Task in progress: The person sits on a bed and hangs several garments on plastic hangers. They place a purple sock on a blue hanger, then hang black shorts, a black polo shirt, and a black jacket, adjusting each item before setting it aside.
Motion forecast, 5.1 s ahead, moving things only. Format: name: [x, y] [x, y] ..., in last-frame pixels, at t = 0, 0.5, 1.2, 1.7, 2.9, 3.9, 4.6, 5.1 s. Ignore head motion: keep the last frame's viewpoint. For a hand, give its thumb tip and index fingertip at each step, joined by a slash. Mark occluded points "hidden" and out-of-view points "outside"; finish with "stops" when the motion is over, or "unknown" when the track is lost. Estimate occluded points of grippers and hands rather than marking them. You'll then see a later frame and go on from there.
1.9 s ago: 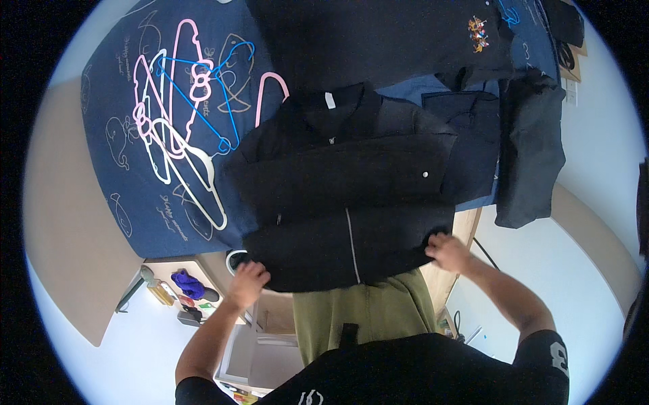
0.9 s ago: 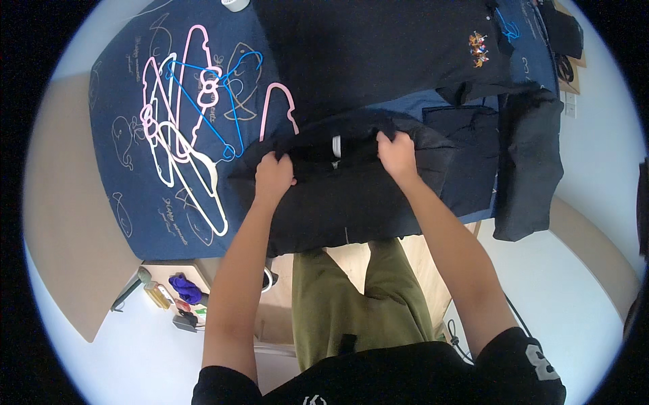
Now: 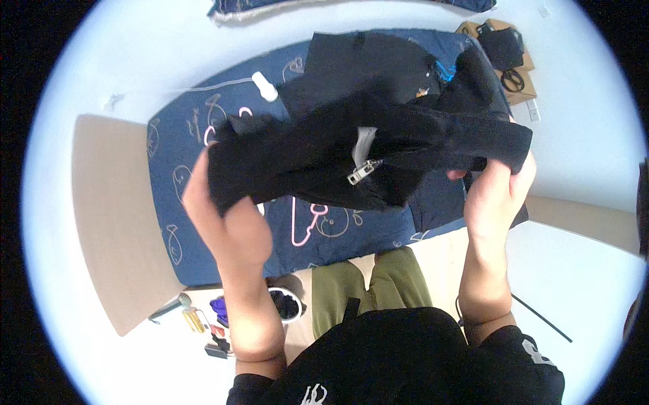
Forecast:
black zip-up jacket: [360, 162] [327, 124] [303, 187] [282, 221] [278, 222] [327, 237] [311, 221] [317, 224]

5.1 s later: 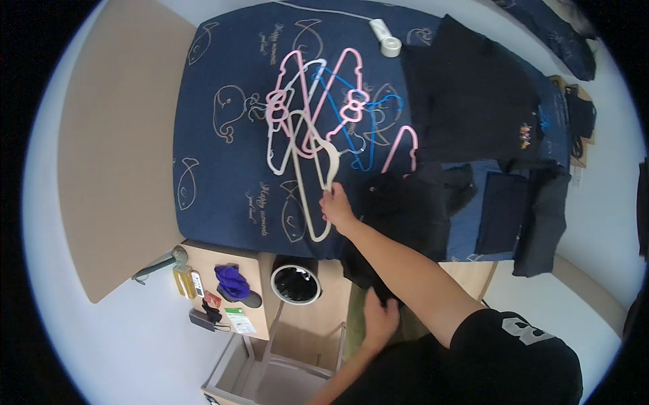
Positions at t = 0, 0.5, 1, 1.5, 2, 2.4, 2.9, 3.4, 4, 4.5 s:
black zip-up jacket: [406, 218] [423, 246] [566, 347] hidden hidden hidden hidden hidden hidden hidden
white hanger with metal hook: [317, 172] [576, 234] hidden hidden hidden hidden hidden hidden hidden hidden
left hand: [390, 295]/[384, 281] [352, 265]/[341, 248] unknown
right hand: [322, 190]/[322, 189] [563, 229]/[553, 218] unknown

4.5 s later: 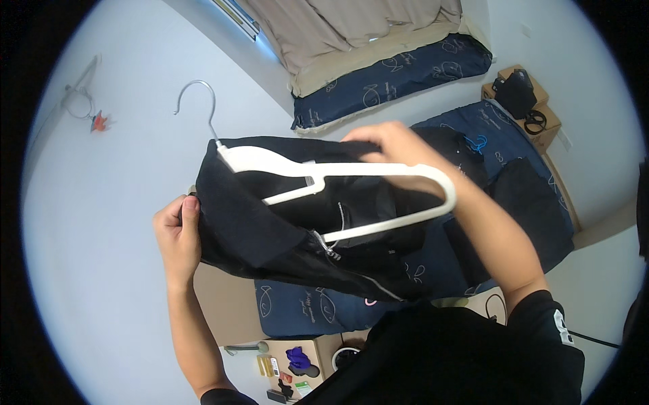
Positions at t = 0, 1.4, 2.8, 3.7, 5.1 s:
black zip-up jacket: [299, 233] [298, 233] [288, 229] [294, 245] [298, 260]
white hanger with metal hook: [279, 184] [260, 191] [284, 178] [271, 180] [256, 194]
left hand: [190, 193]/[190, 221] [195, 224]/[203, 245] [213, 207]/[213, 235] [204, 214]/[209, 233] [244, 238]/[232, 216]
right hand: [356, 158]/[345, 148] [398, 145]/[415, 156] [348, 158]/[365, 137] [218, 145]/[247, 121] [201, 145]/[197, 145]

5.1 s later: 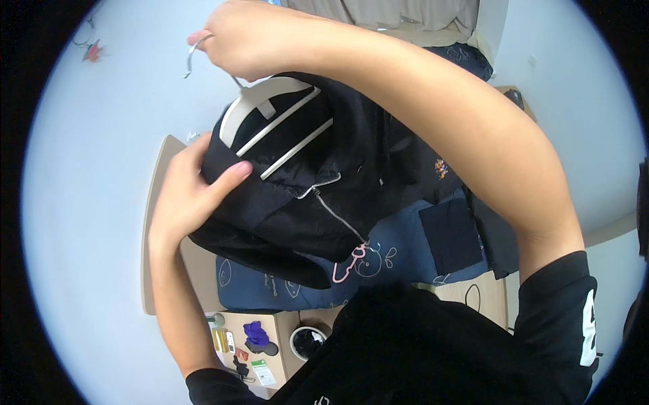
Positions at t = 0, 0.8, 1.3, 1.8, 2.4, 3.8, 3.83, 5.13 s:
black zip-up jacket: [304, 202] [344, 184] [345, 207] [343, 219] [338, 232] [329, 171] [328, 169] [323, 142]
white hanger with metal hook: [272, 119] [287, 155] [294, 186] [299, 198] [303, 183] [365, 71] [366, 69] [257, 85]
left hand: [249, 165]/[233, 144] [272, 187]/[268, 194] [284, 218]/[276, 220] [289, 223]/[282, 227] [287, 200]/[277, 194] [234, 150]/[239, 140] [233, 148]/[238, 138] [190, 134]/[188, 133]
right hand: [228, 53]/[216, 57] [328, 217]/[330, 221] [338, 233]/[335, 242] [344, 234]/[349, 247] [312, 152]/[302, 123] outside/[371, 5] outside/[375, 2] [412, 53]/[408, 54]

